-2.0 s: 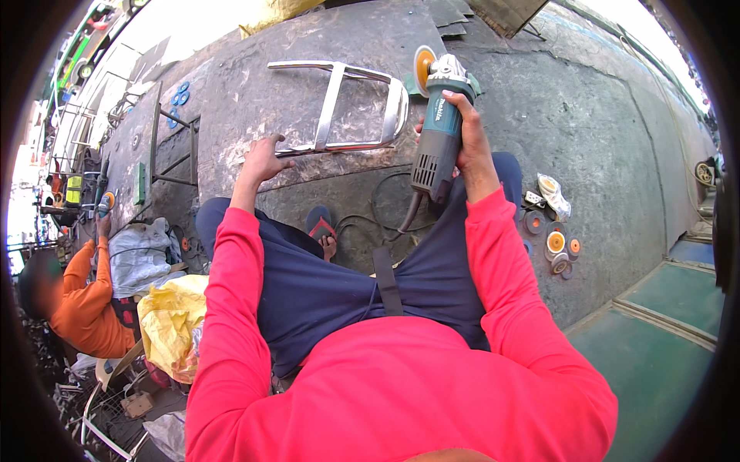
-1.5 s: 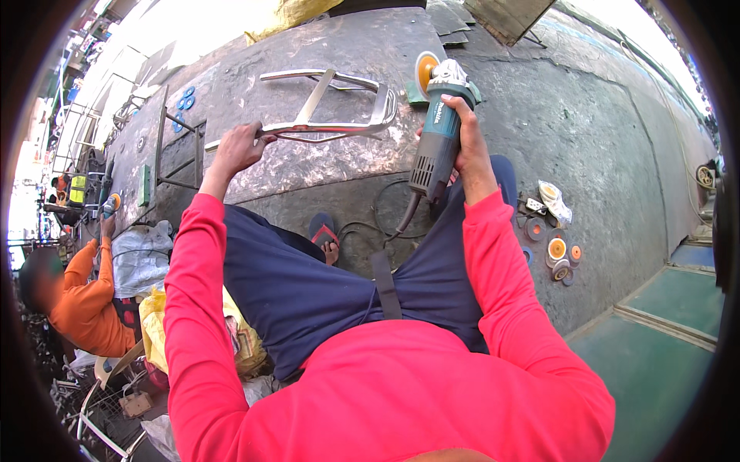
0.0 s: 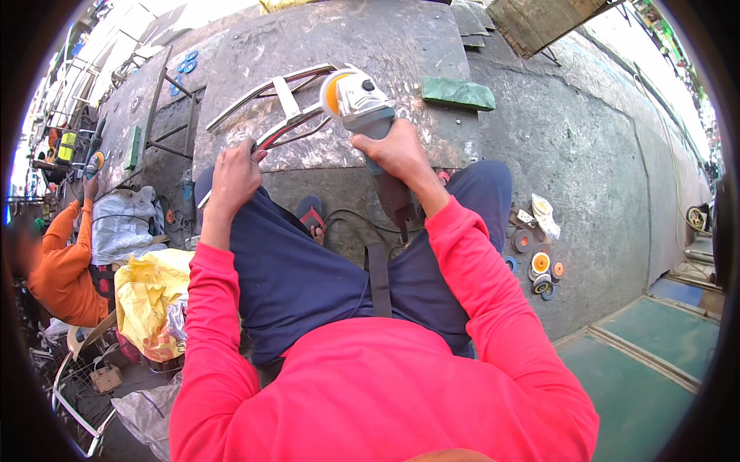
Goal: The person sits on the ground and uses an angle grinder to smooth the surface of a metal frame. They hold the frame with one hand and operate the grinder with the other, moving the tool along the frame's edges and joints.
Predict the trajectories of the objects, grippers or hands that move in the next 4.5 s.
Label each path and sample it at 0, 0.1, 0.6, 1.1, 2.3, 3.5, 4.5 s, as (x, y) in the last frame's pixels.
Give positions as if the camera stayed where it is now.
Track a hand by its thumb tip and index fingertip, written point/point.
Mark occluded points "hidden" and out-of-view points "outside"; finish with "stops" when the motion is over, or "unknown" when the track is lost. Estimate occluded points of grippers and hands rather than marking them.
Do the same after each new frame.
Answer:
teal angle grinder: (377, 141) (367, 145) (368, 146) (392, 156) (392, 157) (377, 163) (408, 147)
chrome metal frame: (286, 98) (285, 97) (290, 96) (302, 99) stops
left hand: (262, 150)/(251, 154) (262, 151)/(252, 155) (270, 154)/(258, 155) (283, 166)/(272, 164) (282, 163)/(271, 166) (284, 162)/(270, 168) (280, 165)/(269, 159)
right hand: (356, 141)/(369, 136) (347, 148)/(362, 140) (349, 148)/(367, 146) (373, 147)/(388, 151) (370, 151)/(386, 152) (355, 161)/(376, 162) (393, 135)/(400, 140)

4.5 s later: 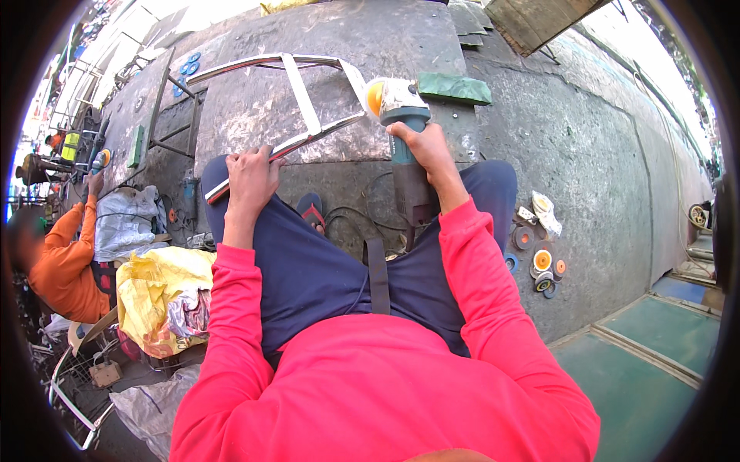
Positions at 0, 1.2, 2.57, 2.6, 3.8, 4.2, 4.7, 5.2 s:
teal angle grinder: (405, 141) (356, 132) (362, 125) (365, 124) (350, 131) (353, 130) (370, 150) (377, 147)
chrome metal frame: (301, 94) (288, 91) (290, 91) (289, 90) (283, 91) (287, 90) (294, 95) (295, 95)
left hand: (280, 159)/(269, 154) (268, 148)/(257, 146) (270, 146)/(258, 146) (270, 146)/(259, 146) (272, 147)/(257, 149) (277, 154)/(263, 155) (282, 165)/(270, 164) (286, 158)/(268, 164)
right hand: (389, 129)/(398, 135) (334, 130)/(353, 133) (339, 125)/(358, 131) (339, 127)/(357, 132) (330, 131)/(350, 133) (335, 130)/(359, 133) (349, 140)/(371, 144) (356, 136)/(376, 140)

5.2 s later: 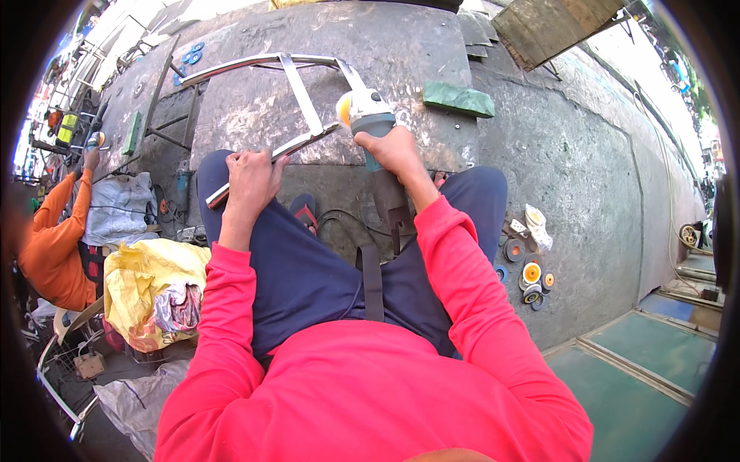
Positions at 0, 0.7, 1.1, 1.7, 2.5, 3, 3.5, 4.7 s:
teal angle grinder: (378, 152) (411, 138) (395, 141) (395, 140) (425, 130) (423, 138) (421, 141) (390, 158)
chrome metal frame: (302, 94) (304, 94) (304, 94) (292, 97) (268, 78) (268, 78) (268, 78) (301, 95)
left hand: (286, 157)/(267, 162) (289, 155)/(277, 155) (289, 157)/(277, 156) (299, 156)/(286, 156) (286, 118)/(275, 132) outside outside/(317, 432) (258, 175)/(247, 166)
right hand: (358, 140)/(377, 145) (396, 120)/(410, 128) (376, 125)/(394, 132) (380, 126)/(391, 133) (415, 113)/(419, 122) (414, 114)/(416, 126) (407, 117)/(412, 124) (372, 142)/(379, 144)

